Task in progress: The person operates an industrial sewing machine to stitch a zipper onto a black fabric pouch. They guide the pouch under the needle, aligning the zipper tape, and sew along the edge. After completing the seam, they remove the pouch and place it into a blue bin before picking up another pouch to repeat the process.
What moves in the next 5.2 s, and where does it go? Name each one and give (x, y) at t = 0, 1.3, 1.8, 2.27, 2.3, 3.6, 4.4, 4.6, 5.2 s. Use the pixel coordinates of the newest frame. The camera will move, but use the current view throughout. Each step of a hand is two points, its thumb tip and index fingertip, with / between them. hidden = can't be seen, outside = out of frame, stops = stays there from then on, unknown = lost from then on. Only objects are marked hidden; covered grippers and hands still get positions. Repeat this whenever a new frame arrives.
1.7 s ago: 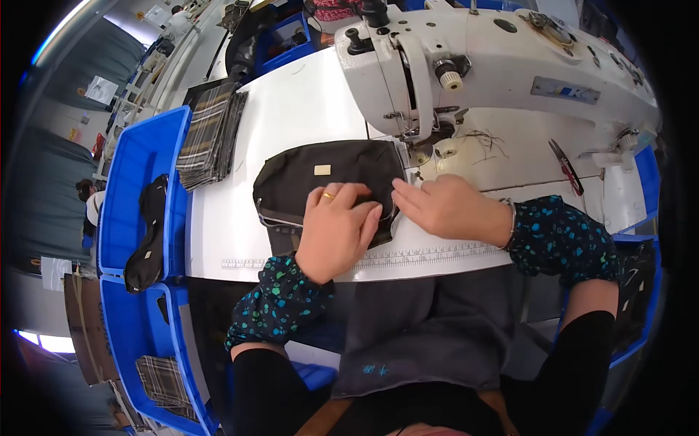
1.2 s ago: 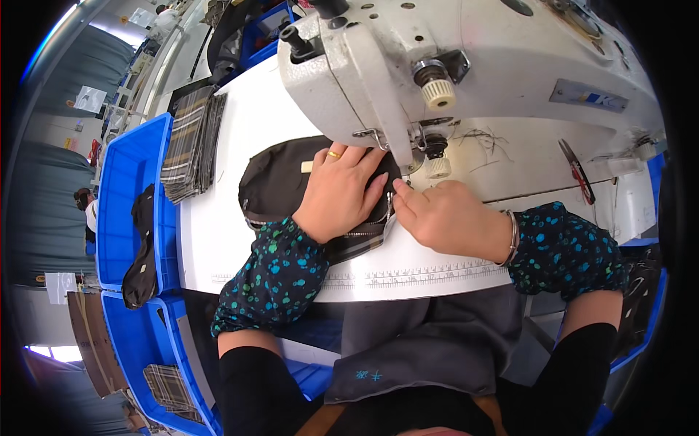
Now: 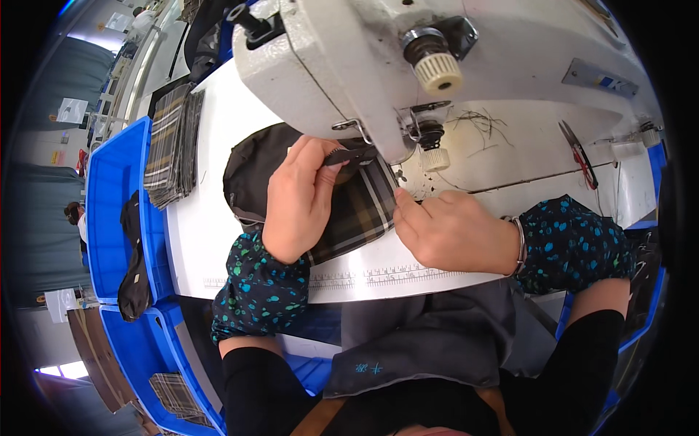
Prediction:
black zippered pouch with plaid panel: (311, 191) (318, 228) (326, 220) (323, 226) (322, 226) (322, 221) (318, 198) (319, 198) (313, 183)
left hand: (338, 169)/(339, 152) (346, 190)/(328, 180) (366, 172)/(354, 160) (364, 185)/(353, 174) (365, 186)/(353, 174) (367, 164)/(357, 157) (375, 142)/(365, 125) (376, 141)/(372, 123) (381, 210)/(380, 179)
right hand: (418, 228)/(412, 209) (402, 218)/(394, 186) (407, 248)/(410, 216) (420, 259)/(417, 235) (421, 256)/(416, 233) (410, 226)/(407, 209) (417, 205)/(404, 183) (418, 206)/(405, 183) (409, 194)/(412, 189)

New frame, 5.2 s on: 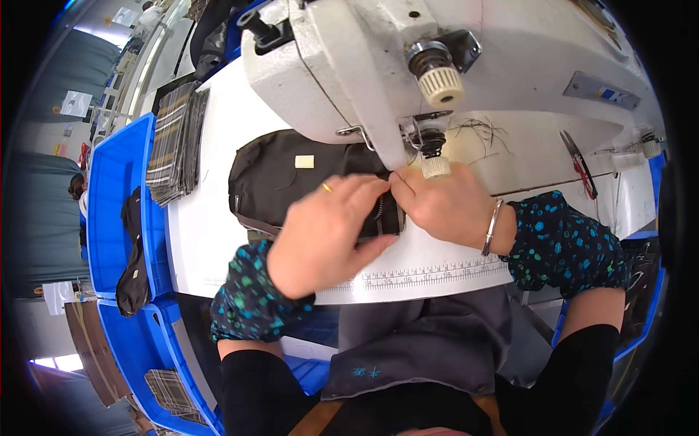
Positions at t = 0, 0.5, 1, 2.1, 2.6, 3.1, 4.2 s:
black zippered pouch with plaid panel: (315, 185) (312, 187) (312, 193) (311, 181) (306, 169) (304, 168) (298, 163)
left hand: (381, 214)/(381, 183) (376, 212)/(385, 194) (386, 217)/(393, 199) (384, 192)/(393, 177) (359, 177)/(375, 161) (365, 188)/(381, 173) (370, 181)/(382, 172)
right hand: (409, 199)/(412, 194) (415, 245)/(410, 223) (415, 245)/(414, 228) (412, 229)/(412, 213) (411, 211)/(403, 190) (411, 210)/(404, 191) (408, 205)/(401, 190)

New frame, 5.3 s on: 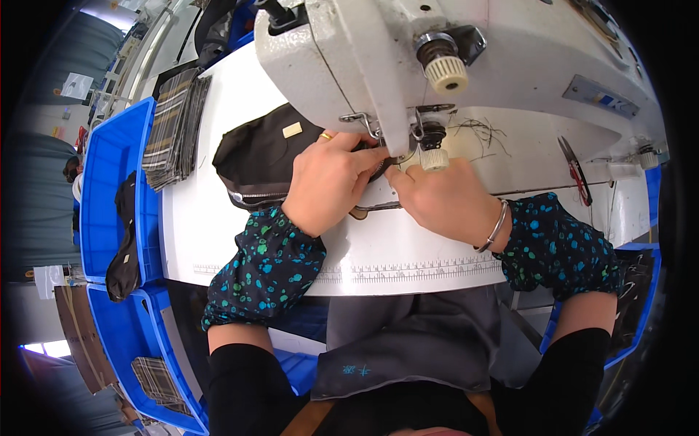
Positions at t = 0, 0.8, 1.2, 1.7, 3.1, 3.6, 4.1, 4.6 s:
black zippered pouch with plaid panel: (300, 158) (300, 165) (308, 177) (320, 200) (327, 214) (326, 216) (326, 214) (343, 225)
left hand: (366, 165)/(381, 152) (362, 173)/(381, 159) (360, 174)/(376, 157) (358, 185)/(375, 158) (372, 173)/(386, 159) (370, 170)/(385, 160) (361, 161)/(369, 152) (371, 172)/(379, 161)
right hand: (409, 192)/(408, 185) (402, 191)/(398, 178) (405, 191)/(398, 176) (407, 191)/(405, 180) (408, 209)/(395, 192) (400, 222)/(379, 201) (396, 210)/(383, 191) (407, 216)/(405, 204)

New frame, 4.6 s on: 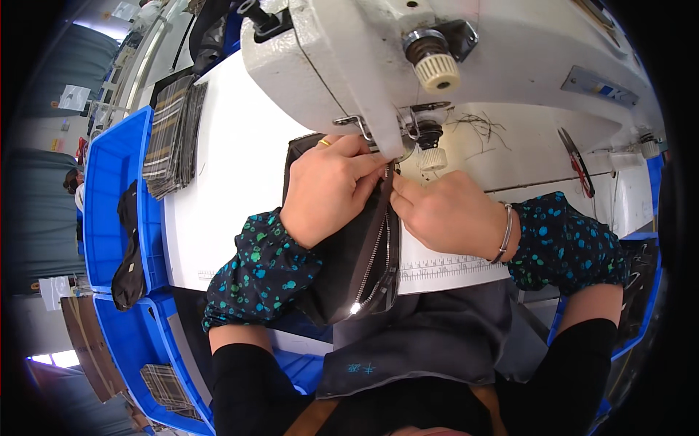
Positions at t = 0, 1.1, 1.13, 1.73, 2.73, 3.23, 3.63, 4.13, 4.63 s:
black zippered pouch with plaid panel: (344, 227) (330, 212) (329, 212) (331, 209) (329, 213) (333, 214) (329, 192) (327, 178) (329, 177)
left hand: (370, 172)/(378, 160) (286, 156)/(295, 150) (284, 155)/(297, 148) (360, 207)/(346, 201) (365, 235)/(385, 216) (378, 244)/(390, 222) (376, 199)/(392, 180) (366, 171)/(365, 164) (309, 130)/(274, 163)
right hand: (408, 214)/(406, 202) (402, 261)/(407, 255) (402, 263)/(408, 256) (407, 242)/(409, 236) (406, 272)/(414, 262) (411, 278)/(416, 263) (408, 236)/(411, 222) (405, 205)/(403, 189) (399, 220)/(407, 215)

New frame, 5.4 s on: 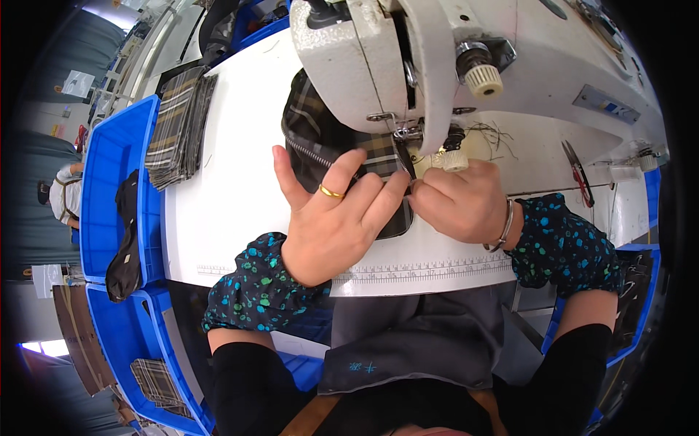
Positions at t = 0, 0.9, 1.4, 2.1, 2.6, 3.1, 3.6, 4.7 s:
black zippered pouch with plaid panel: (347, 158) (345, 168) (339, 150) (340, 150) (340, 151) (332, 154) (322, 164) (320, 177)
left hand: (370, 195)/(387, 180) (384, 219)/(402, 210) (385, 191)/(398, 179) (385, 199)/(394, 179) (370, 200)/(398, 179) (371, 179)/(391, 160) (372, 193)/(386, 166) (380, 192)/(381, 181)
right hand: (423, 202)/(427, 198) (422, 256)/(420, 231) (415, 226)/(407, 201) (413, 226)/(400, 209) (412, 226)/(406, 211) (408, 204)/(406, 193) (414, 197)/(417, 192) (400, 231)/(400, 218)

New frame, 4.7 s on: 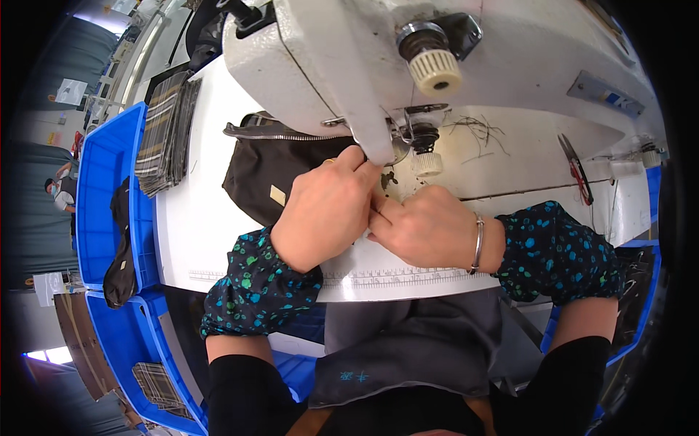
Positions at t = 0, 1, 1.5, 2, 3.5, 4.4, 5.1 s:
black zippered pouch with plaid panel: (300, 180) (302, 189) (298, 186) (302, 183) (295, 167) (299, 169) (292, 153)
left hand: (363, 193)/(364, 182) (363, 207)/(383, 178) (364, 194)/(375, 169) (367, 194)/(381, 158) (371, 175)/(378, 156) (362, 182)/(379, 164) (364, 168)/(372, 151)
right hand: (385, 233)/(385, 219) (400, 226)/(405, 213) (402, 219)/(400, 201) (403, 226)/(398, 204) (401, 206)/(387, 180) (400, 220)/(385, 192) (400, 222)/(387, 201)

